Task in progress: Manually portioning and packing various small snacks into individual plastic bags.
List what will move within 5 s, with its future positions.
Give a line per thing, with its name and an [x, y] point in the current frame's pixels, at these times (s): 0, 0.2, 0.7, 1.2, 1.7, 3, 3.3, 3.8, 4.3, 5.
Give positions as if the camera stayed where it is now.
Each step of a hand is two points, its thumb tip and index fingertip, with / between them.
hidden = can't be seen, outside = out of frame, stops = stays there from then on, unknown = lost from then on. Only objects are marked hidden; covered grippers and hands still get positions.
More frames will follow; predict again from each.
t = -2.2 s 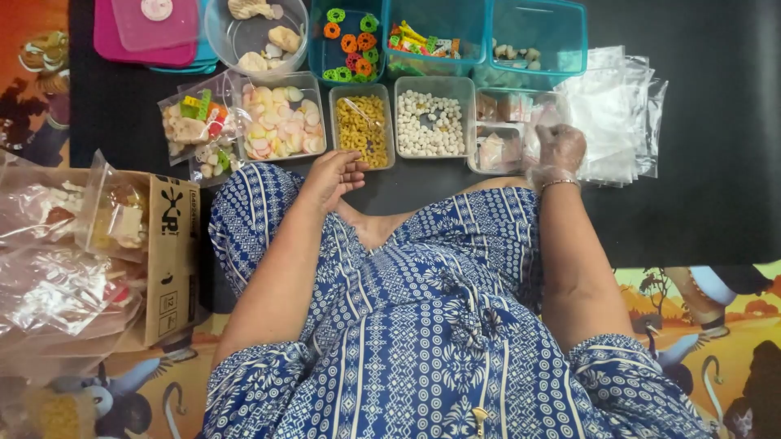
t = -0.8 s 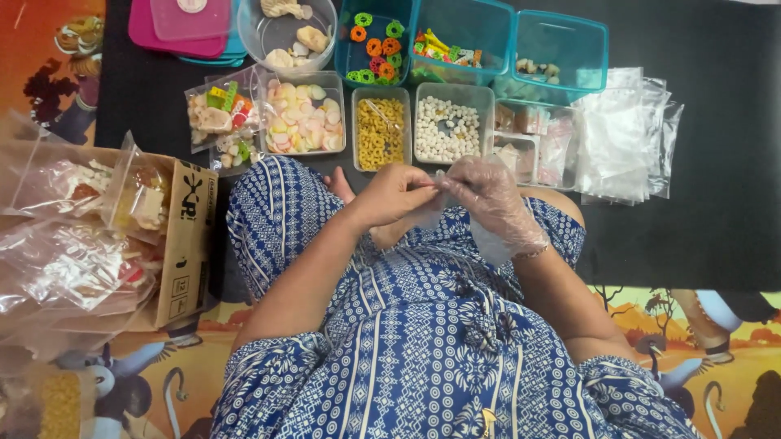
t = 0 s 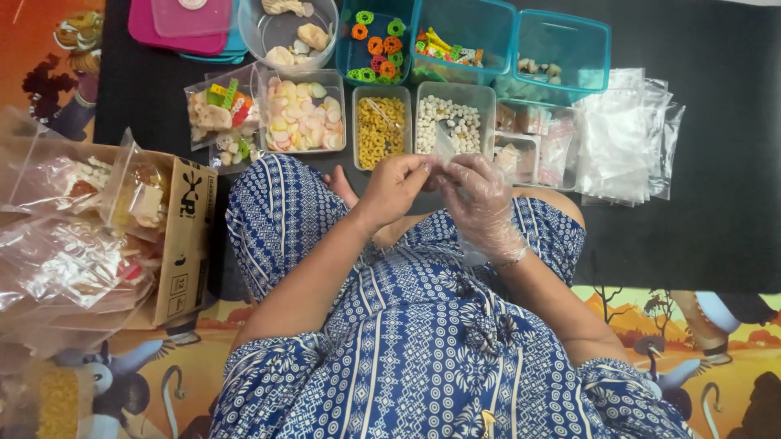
small clear plastic bag: [441, 149] [435, 164] [429, 163] [422, 167] [424, 166] [428, 176] [430, 178] [433, 162] [431, 178] [429, 181]
left hand: [428, 170]/[441, 169] [431, 170]/[439, 169] [426, 168]/[424, 163] [419, 165]/[423, 162] [412, 170]/[420, 166] [423, 178]/[422, 181] [426, 181]/[413, 187] [433, 196]/[430, 146] [438, 199]/[422, 174] [431, 189]/[418, 177]
right hand: [439, 174]/[442, 168] [430, 176]/[443, 163] [533, 129]/[532, 130] [558, 151]/[565, 143] [415, 183]/[424, 166] [427, 183]/[430, 188] [430, 178]/[435, 182] [441, 171]/[443, 173] [439, 180]/[439, 172] [420, 185]/[415, 182]

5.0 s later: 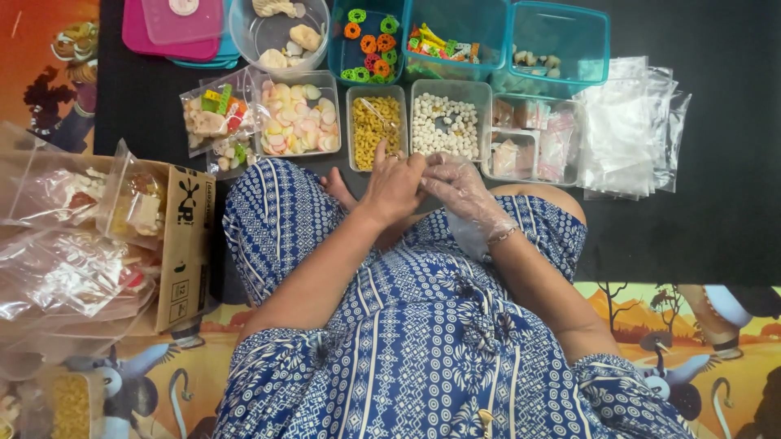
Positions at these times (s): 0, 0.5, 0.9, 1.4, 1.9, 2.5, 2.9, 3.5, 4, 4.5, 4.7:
small clear plastic bag: [425, 178] [427, 182] [424, 176] [413, 145] [411, 148] [422, 162] [443, 157] [456, 158] stops
clear tub of white round snacks: [449, 122] [449, 122] [449, 122] [449, 122] [448, 149] [450, 159] stops
left hand: [428, 186]/[415, 174] [418, 192]/[420, 179] [423, 178]/[423, 165] [415, 158]/[407, 132] [418, 163]/[405, 135] [426, 179]/[422, 153] [441, 170]/[438, 148] [460, 169]/[450, 147] [462, 169]/[455, 144] [451, 166]/[451, 146] [454, 170]/[448, 143]
right hand: [415, 183]/[410, 180] [419, 193]/[416, 193] [419, 185]/[423, 184] [456, 158]/[467, 142] [434, 180]/[443, 159] [454, 163]/[444, 151] [472, 129]/[475, 119] [458, 140]/[461, 130] [462, 147]/[460, 139] [452, 161]/[466, 154] [453, 160]/[460, 157]

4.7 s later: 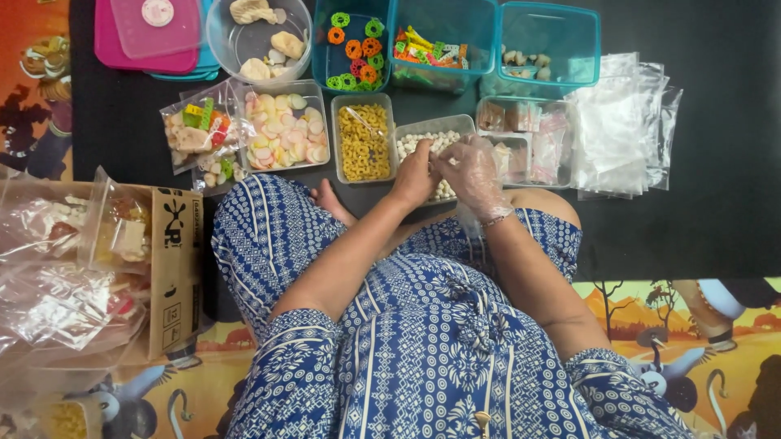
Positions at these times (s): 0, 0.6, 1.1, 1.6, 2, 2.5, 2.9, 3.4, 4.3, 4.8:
small clear plastic bag: [437, 161] [439, 161] [434, 160] [424, 141] [425, 134] [428, 147] [427, 150] [429, 151] [420, 145] [417, 149]
left hand: [438, 171]/[432, 144] [446, 172]/[445, 151] [442, 174]/[440, 154] [426, 146]/[416, 129] [420, 147]/[414, 125] [429, 165]/[423, 135] [432, 168]/[429, 144] [437, 160]/[429, 137] [426, 151]/[417, 127] [423, 156]/[414, 130]
right hand: [436, 162]/[443, 158] [433, 163]/[438, 157] [433, 164]/[438, 162] [436, 156]/[436, 134] [445, 131]/[441, 130] [426, 148]/[432, 145] [423, 153]/[431, 157] [423, 162]/[427, 148] [448, 142]/[447, 130] [416, 182]/[426, 166]

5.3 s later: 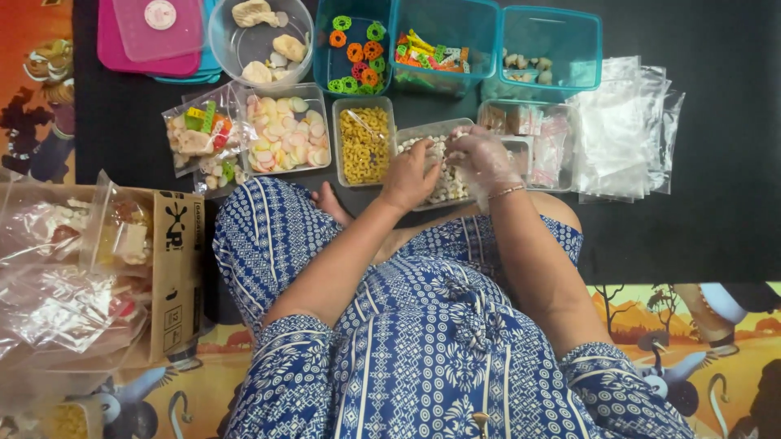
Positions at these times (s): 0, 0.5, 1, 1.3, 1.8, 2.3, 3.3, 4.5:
right hand: [452, 143]/[453, 131] [454, 118]/[449, 121] [436, 134]/[438, 135] [454, 130]/[447, 131] [423, 178]/[429, 174] [452, 137]/[458, 124] [445, 146]/[438, 135] [442, 155]/[447, 144]

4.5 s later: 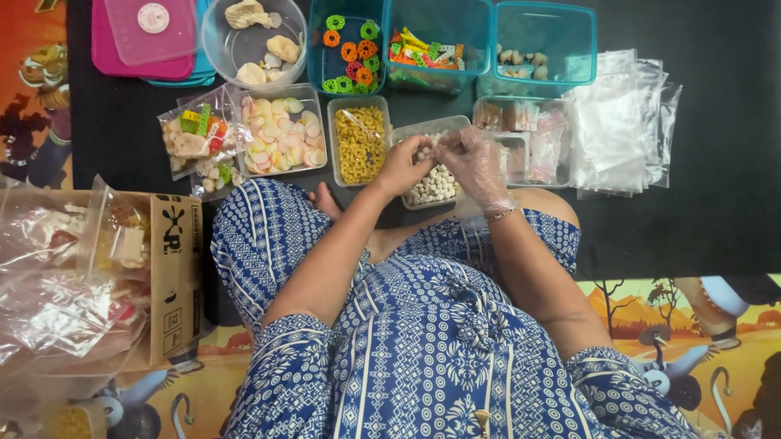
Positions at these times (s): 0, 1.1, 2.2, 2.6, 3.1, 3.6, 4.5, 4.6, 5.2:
small clear plastic bag: [430, 154] [433, 153] [434, 152] [433, 147] [434, 153] [433, 164] stops
left hand: [433, 158]/[432, 143] [428, 148]/[432, 142] [430, 159]/[428, 152] [422, 158]/[418, 146] [429, 161]/[423, 137] [433, 167]/[433, 159] stops
right hand: [438, 153]/[443, 143] [439, 158]/[442, 150] [447, 146]/[450, 143] [445, 154]/[446, 153] [441, 169]/[445, 166] [439, 169]/[444, 164] [441, 168]/[441, 162] [442, 169]/[440, 163] [445, 163]/[445, 165]

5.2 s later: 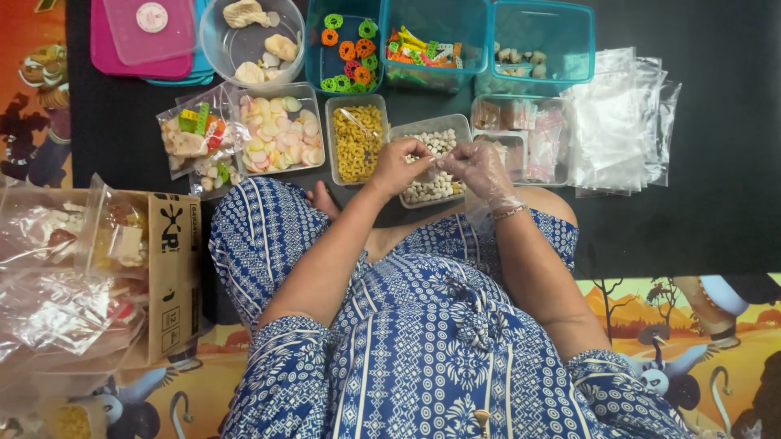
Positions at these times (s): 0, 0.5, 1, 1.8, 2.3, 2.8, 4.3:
small clear plastic bag: [433, 166] [435, 167] [436, 167] [432, 164] [428, 159] [398, 133] [283, 131]
left hand: [430, 163]/[429, 159] [431, 166]/[431, 158] [432, 164]/[429, 158] [430, 162]/[426, 158] [425, 157]/[418, 153] [402, 139]/[398, 132] [287, 126]/[285, 118]
right hand: [445, 161]/[444, 164] [442, 164]/[445, 160] [438, 164]/[441, 159] [428, 168]/[433, 165] [433, 168]/[435, 164] [441, 156]/[442, 168] [432, 163]/[430, 152]

